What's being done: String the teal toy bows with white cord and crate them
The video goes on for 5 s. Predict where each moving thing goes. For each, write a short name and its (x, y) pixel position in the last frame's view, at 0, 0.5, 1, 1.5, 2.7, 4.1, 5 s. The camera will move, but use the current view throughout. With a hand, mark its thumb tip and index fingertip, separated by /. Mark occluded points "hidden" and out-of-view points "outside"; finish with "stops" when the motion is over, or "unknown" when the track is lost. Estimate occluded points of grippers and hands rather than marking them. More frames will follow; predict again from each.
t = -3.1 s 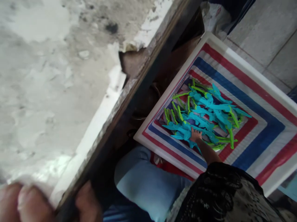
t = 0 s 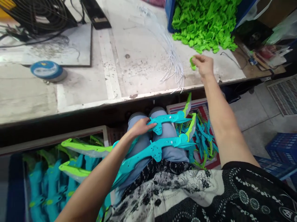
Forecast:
teal toy bow with green tips: (157, 123) (154, 124) (156, 123) (157, 124) (156, 126) (158, 136) (157, 128)
small green plastic cap: (192, 62) (157, 126) (158, 127) (157, 128) (157, 126) hidden hidden
small green plastic cap: (194, 68) (194, 68) (194, 68) (194, 68) hidden hidden (197, 56)
left hand: (157, 123)/(151, 126) (154, 121)/(155, 121) (157, 123)/(154, 121) (158, 123)/(153, 116) (161, 145)/(159, 137) (149, 160)/(148, 160) (153, 135)/(151, 125)
right hand: (191, 59)/(188, 62) (157, 126)/(155, 121) (155, 128)/(159, 116) (181, 94)/(179, 95) (160, 149)/(162, 146) (172, 131)/(168, 128) (196, 55)/(195, 59)

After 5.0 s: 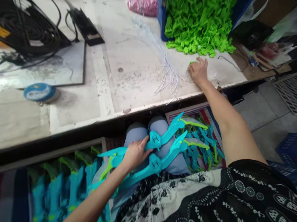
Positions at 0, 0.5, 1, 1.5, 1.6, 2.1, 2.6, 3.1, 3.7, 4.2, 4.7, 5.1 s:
teal toy bow with green tips: (155, 140) (153, 140) (152, 141) (153, 141) (153, 140) (153, 139) (155, 141) (155, 141) (155, 141) (153, 142) (152, 145) (139, 154)
teal toy bow with green tips: (155, 163) (155, 163) (155, 163) (155, 163) (155, 163) (155, 163) (156, 163) (156, 165) (156, 161) (155, 166) (154, 166) (150, 174)
small green plastic cap: (192, 64) (157, 139) (155, 141) (156, 142) (156, 141) (154, 141) (155, 140) (155, 140) (155, 140) (154, 140) (153, 144) (141, 152)
small green plastic cap: hidden (197, 70) (197, 70) (197, 70) (197, 70) (197, 69) (178, 117) (157, 166) (159, 163) (157, 167) (156, 167) (153, 168)
left hand: (150, 149)/(148, 137) (154, 138)/(155, 134) (155, 138)/(154, 138) (157, 139)/(155, 138) (157, 138)/(155, 138) (156, 138)/(153, 134) (154, 164)/(152, 162) (156, 163)/(154, 166) (158, 163)/(155, 163) (152, 180)/(151, 168) (149, 178)/(154, 179) (136, 174)/(134, 152)
right hand: (190, 63)/(190, 66) (155, 139)/(154, 137) (155, 140)/(156, 133) (152, 143)/(153, 135) (151, 144)/(153, 135) (192, 77)/(191, 80) unknown

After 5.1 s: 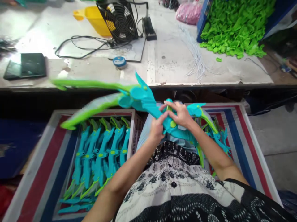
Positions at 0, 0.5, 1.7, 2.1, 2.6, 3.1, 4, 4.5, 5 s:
teal toy bow with green tips: (167, 109) (162, 50) (166, 109) (166, 108) (166, 108) (165, 107) (163, 104) (164, 106) (164, 106)
teal toy bow with green tips: (172, 125) (171, 73) (165, 127) (164, 126) (162, 132) stops
small green plastic cap: (169, 108) hidden (168, 108) (168, 107) (168, 107) (166, 106) (163, 103) stops
small green plastic cap: (173, 124) hidden (166, 127) (164, 125) hidden hidden (164, 130) stops
white cord: hidden hidden (214, 96) (213, 90) (212, 89) (210, 90) (174, 109) (174, 113) (174, 117)
white cord: hidden hidden hidden hidden hidden hidden hidden (206, 74) (216, 99)
left hand: (168, 110)/(166, 103) (177, 101)/(172, 93) (173, 115)/(170, 103) (192, 126)/(191, 115) (200, 122)/(199, 122) (216, 122)/(215, 123) (148, 107)/(145, 110) unknown
right hand: (166, 110)/(163, 100) (177, 118)/(172, 119) (216, 109)/(216, 110) (221, 118)/(220, 119) (220, 118)/(218, 120) (216, 118)/(214, 118) (213, 112)/(213, 112) (214, 73)/(214, 78) (224, 134)/(225, 137)

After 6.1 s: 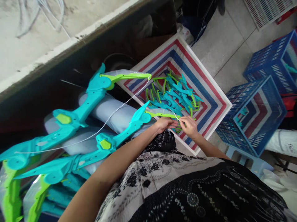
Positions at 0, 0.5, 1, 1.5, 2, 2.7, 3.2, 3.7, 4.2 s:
teal toy bow with green tips: (105, 145) (107, 144) (121, 134) (103, 143) (114, 141) (107, 141) (112, 141) (85, 189) (80, 206)
small green plastic cap: (105, 144) (106, 144) (120, 133) (104, 142) hidden hidden hidden (106, 163) (102, 172)
white cord: (174, 114) (159, 123) (138, 135) (88, 184) outside (49, 209) (45, 216) outside outside
left hand: (176, 122)/(177, 122) (179, 122)/(177, 121) (87, 172)/(91, 176) (62, 221)/(79, 201) outside outside outside outside outside
right hand: (180, 120)/(178, 122) (173, 117)/(170, 112) (169, 103)/(164, 98) (111, 135)/(106, 128) (108, 152)/(91, 151) (100, 152)/(88, 148) (105, 153)/(90, 149) outside outside

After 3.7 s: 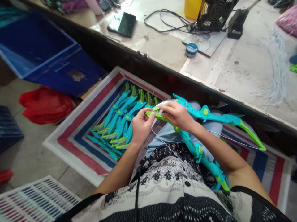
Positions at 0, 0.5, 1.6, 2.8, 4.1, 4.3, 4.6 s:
teal toy bow with green tips: (198, 150) (193, 152) (181, 130) (191, 146) (198, 150) (197, 152) (200, 150)
white cord: (168, 147) (165, 148) (175, 150) (177, 146) (160, 152) (164, 154) (175, 156)
left hand: (155, 113)/(153, 112) (153, 113)/(152, 112) (147, 103)/(147, 104) (150, 103)/(150, 106) (145, 129)/(151, 125) (144, 129)/(150, 128) (143, 125)/(145, 120)
right hand: (163, 114)/(158, 109) (149, 111)/(153, 114) (148, 104)/(146, 105) (150, 104)/(149, 106) (150, 123)/(149, 124) (166, 118)/(166, 119) (192, 123)/(193, 126)

